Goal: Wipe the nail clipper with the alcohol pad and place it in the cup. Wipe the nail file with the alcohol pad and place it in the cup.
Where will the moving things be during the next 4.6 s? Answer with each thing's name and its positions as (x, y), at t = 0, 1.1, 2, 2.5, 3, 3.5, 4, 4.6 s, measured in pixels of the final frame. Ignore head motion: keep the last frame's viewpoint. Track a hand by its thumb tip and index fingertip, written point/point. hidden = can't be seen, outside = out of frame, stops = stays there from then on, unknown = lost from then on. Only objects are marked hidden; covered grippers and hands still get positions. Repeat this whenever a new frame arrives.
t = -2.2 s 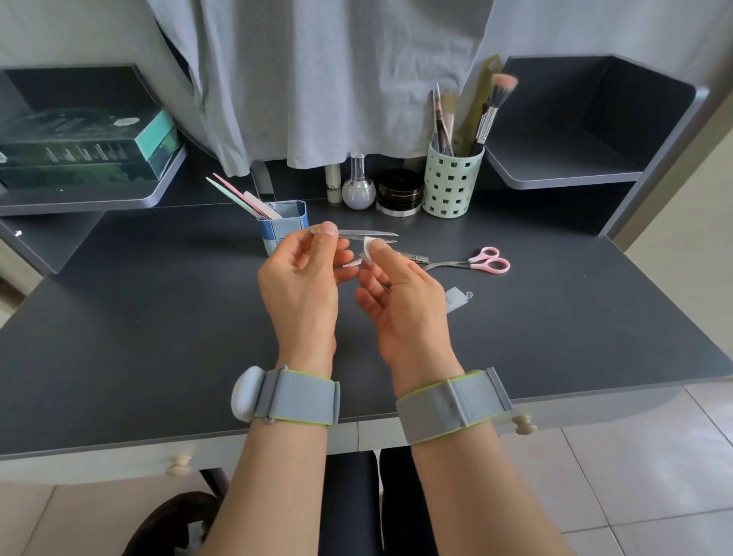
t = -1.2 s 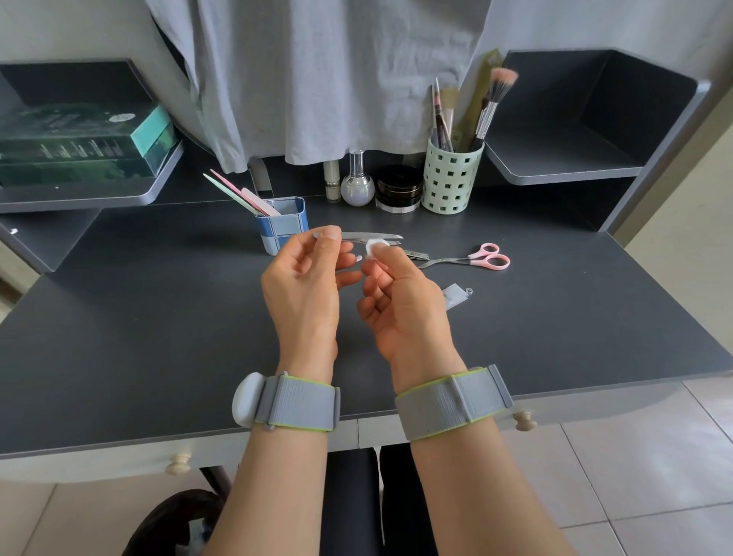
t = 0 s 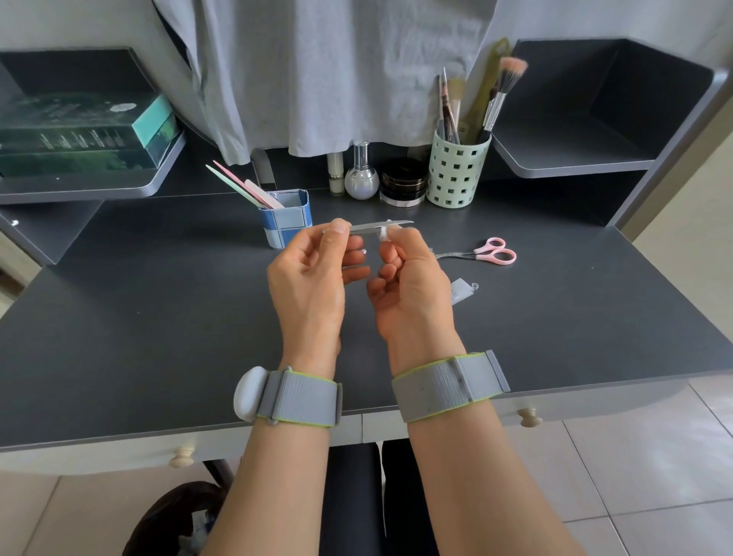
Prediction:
metal nail file: (368, 227) (360, 233) (368, 242) (369, 246) (371, 251) (353, 250) (344, 247) (355, 248)
white alcohol pad: (386, 232) (379, 241) (378, 241) (380, 243) (399, 243) (413, 242) (378, 282) (388, 280)
left hand: (339, 227)/(349, 233) (331, 232)/(340, 234) (341, 242)/(352, 244) (345, 249)/(356, 248) (346, 253)/(357, 253) (326, 252)/(335, 253) (321, 253)/(326, 253) (335, 258)/(336, 255)
right hand: (378, 234)/(384, 240) (373, 250)/(371, 253) (372, 243)/(374, 251) (377, 242)/(377, 251) (393, 245)/(402, 255) (412, 240)/(417, 246) (379, 277)/(389, 278) (392, 254)/(383, 258)

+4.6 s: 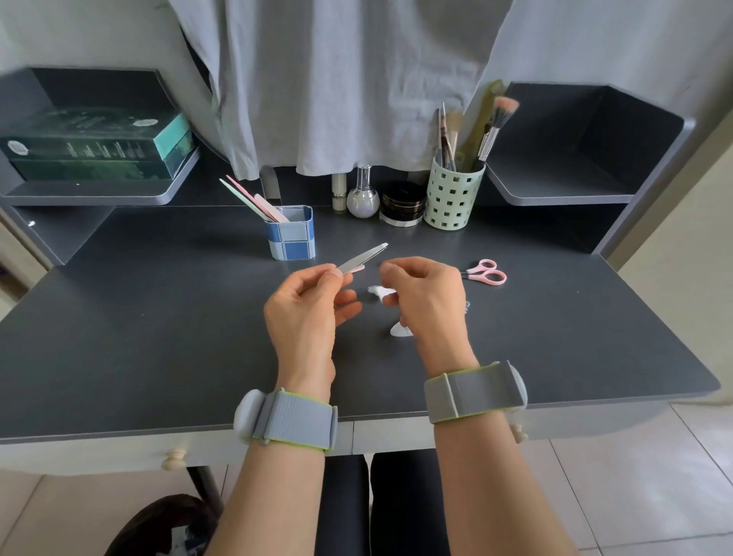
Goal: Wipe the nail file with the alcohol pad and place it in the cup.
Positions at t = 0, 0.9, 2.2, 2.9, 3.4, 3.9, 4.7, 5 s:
metal nail file: (355, 263) (433, 281) (507, 278) (463, 277) (415, 275) (402, 275) (394, 280) (394, 276)
left hand: (336, 271)/(336, 268) (420, 284)/(425, 285) (468, 295)/(470, 303) (425, 256)/(433, 259) (392, 255)/(403, 255) (380, 256)/(392, 256) (383, 252)/(391, 272) (380, 252)/(397, 274)
right hand: (389, 269)/(380, 273) (444, 259)/(427, 264) (508, 263)/(487, 265) (461, 275)/(445, 276) (419, 277)/(404, 288) (408, 277)/(392, 290) (403, 275)/(387, 285) (404, 273)/(391, 283)

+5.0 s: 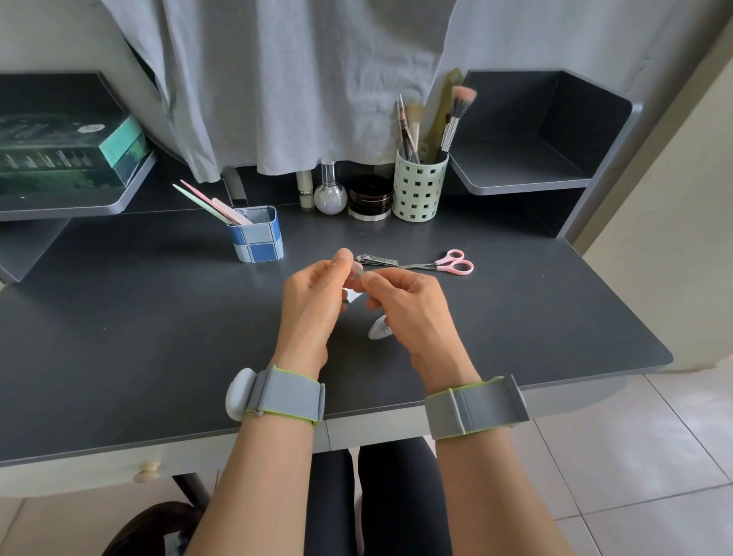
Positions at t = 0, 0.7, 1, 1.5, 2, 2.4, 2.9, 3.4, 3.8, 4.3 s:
metal nail file: (359, 273) (357, 274) (362, 276) (427, 263) (448, 264) (453, 267) (446, 268) (421, 271) (397, 277) (388, 278)
translucent plastic nail file sleeve: (380, 328) (380, 328) (380, 328) (380, 328) (424, 301) (425, 300) (419, 291) (389, 291) (357, 297) (347, 302)
left hand: (343, 250)/(362, 270) (341, 250)/(349, 270) (347, 251)/(355, 273) (374, 258)/(386, 278) (422, 299)/(405, 283) (420, 303)/(412, 296) (410, 292)/(406, 284) (380, 292)/(380, 285) (362, 295)/(359, 277) (354, 295)/(347, 281)
right hand: (368, 269)/(355, 281) (367, 269)/(361, 287) (372, 271)/(369, 286) (444, 255)/(434, 265) (469, 255)/(454, 264) (473, 258)/(460, 268) (467, 256)/(455, 271) (437, 262)/(427, 271) (411, 263)/(403, 274) (404, 261)/(399, 275)

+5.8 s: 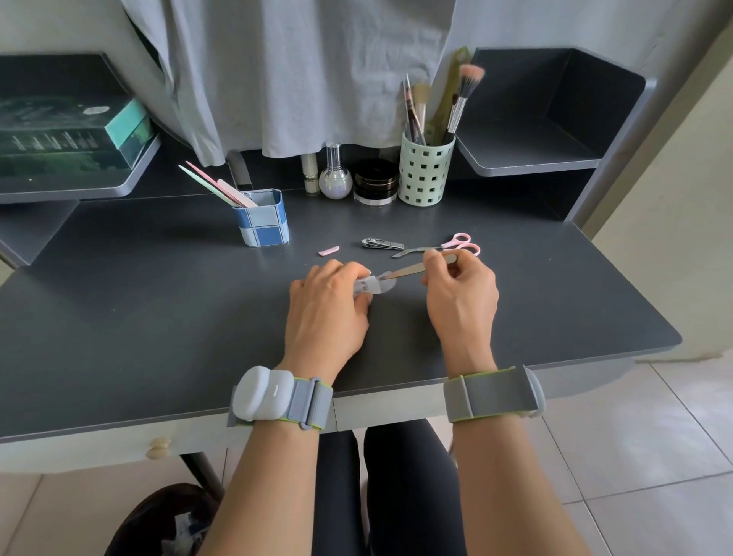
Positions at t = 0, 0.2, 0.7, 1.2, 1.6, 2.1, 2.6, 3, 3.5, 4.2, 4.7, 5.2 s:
metal nail file: (417, 268) (419, 269) (417, 269) (411, 270) (393, 276) (391, 271) (385, 273) (376, 264) (365, 244) (363, 248) stops
translucent plastic nail file sleeve: (369, 284) (370, 279) (380, 280) (385, 279) (385, 277) (382, 275) (380, 275) (374, 266) (364, 246) stops
left hand: (365, 290)/(369, 272) (369, 285)/(369, 274) (376, 291)/(377, 275) (383, 290)/(384, 274) (385, 284)/(384, 266) (381, 283)/(382, 271) (380, 283)/(378, 270) (382, 275)/(372, 260) (373, 261)/(358, 245) (365, 257)/(364, 245) (365, 261)/(363, 241) (358, 264)/(359, 244)
right hand: (438, 251)/(426, 268) (443, 252)/(430, 267) (440, 251)/(428, 273) (430, 249)/(420, 273) (406, 250)/(400, 271) (422, 247)/(405, 266) (417, 244)/(405, 267) (405, 219)/(398, 248) (387, 179)/(384, 214) (385, 204)/(392, 214) (406, 192)/(385, 221) (391, 214)/(381, 242)

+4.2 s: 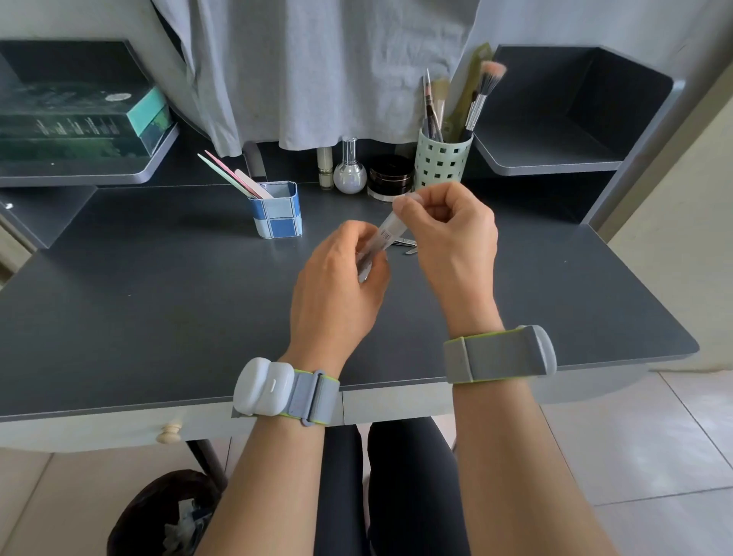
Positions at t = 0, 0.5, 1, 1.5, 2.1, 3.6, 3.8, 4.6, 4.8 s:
metal nail file: (378, 243) (378, 244) (375, 247) (376, 248) (376, 249) (371, 259) stops
translucent plastic nail file sleeve: (378, 243) (379, 242) (378, 245) (379, 246) (378, 247) (374, 257) stops
right hand: (402, 199)/(408, 209) (424, 188)/(402, 217) (408, 209)/(397, 237) (412, 213)/(400, 238) (408, 215)/(401, 242) (410, 222)/(399, 247) (407, 224)/(397, 249) (410, 222)/(390, 246) (406, 228)/(389, 250)

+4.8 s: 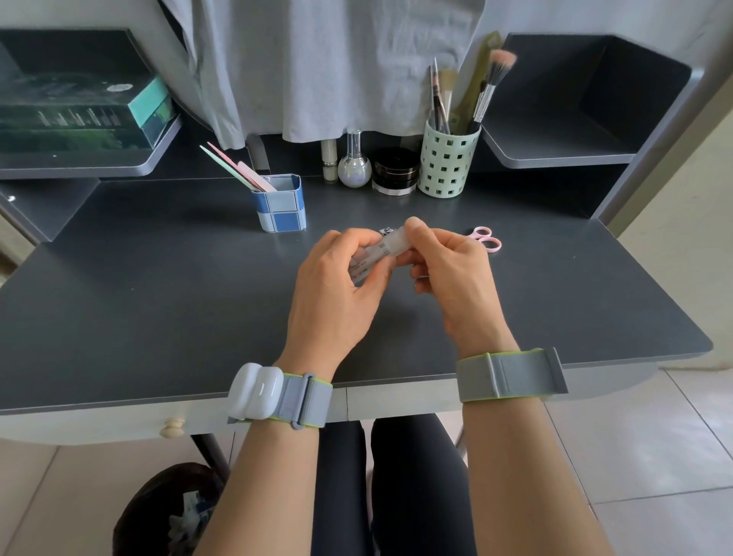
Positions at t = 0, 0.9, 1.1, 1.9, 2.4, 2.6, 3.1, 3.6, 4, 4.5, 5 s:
metal nail file: (373, 254) (365, 254) (365, 255) (362, 256) (358, 261) (358, 263) (360, 267) stops
translucent plastic nail file sleeve: (377, 252) (368, 252) (368, 253) (365, 254) (361, 260) (361, 261) (363, 266) stops
left hand: (389, 259)/(383, 241) (385, 260)/(375, 240) (384, 258)/(376, 239) (382, 256)/(374, 240) (378, 264)/(369, 244) (379, 264)/(368, 245) (380, 268)/(375, 255) (378, 265)/(374, 243) (380, 268)/(382, 241) stops
right hand: (411, 222)/(394, 245) (398, 223)/(401, 245) (409, 218)/(393, 240) (397, 224)/(390, 248) (394, 241)/(388, 252) (394, 242)/(385, 248) (394, 247)/(390, 260) (401, 248)/(387, 259) (396, 248)/(394, 265) stops

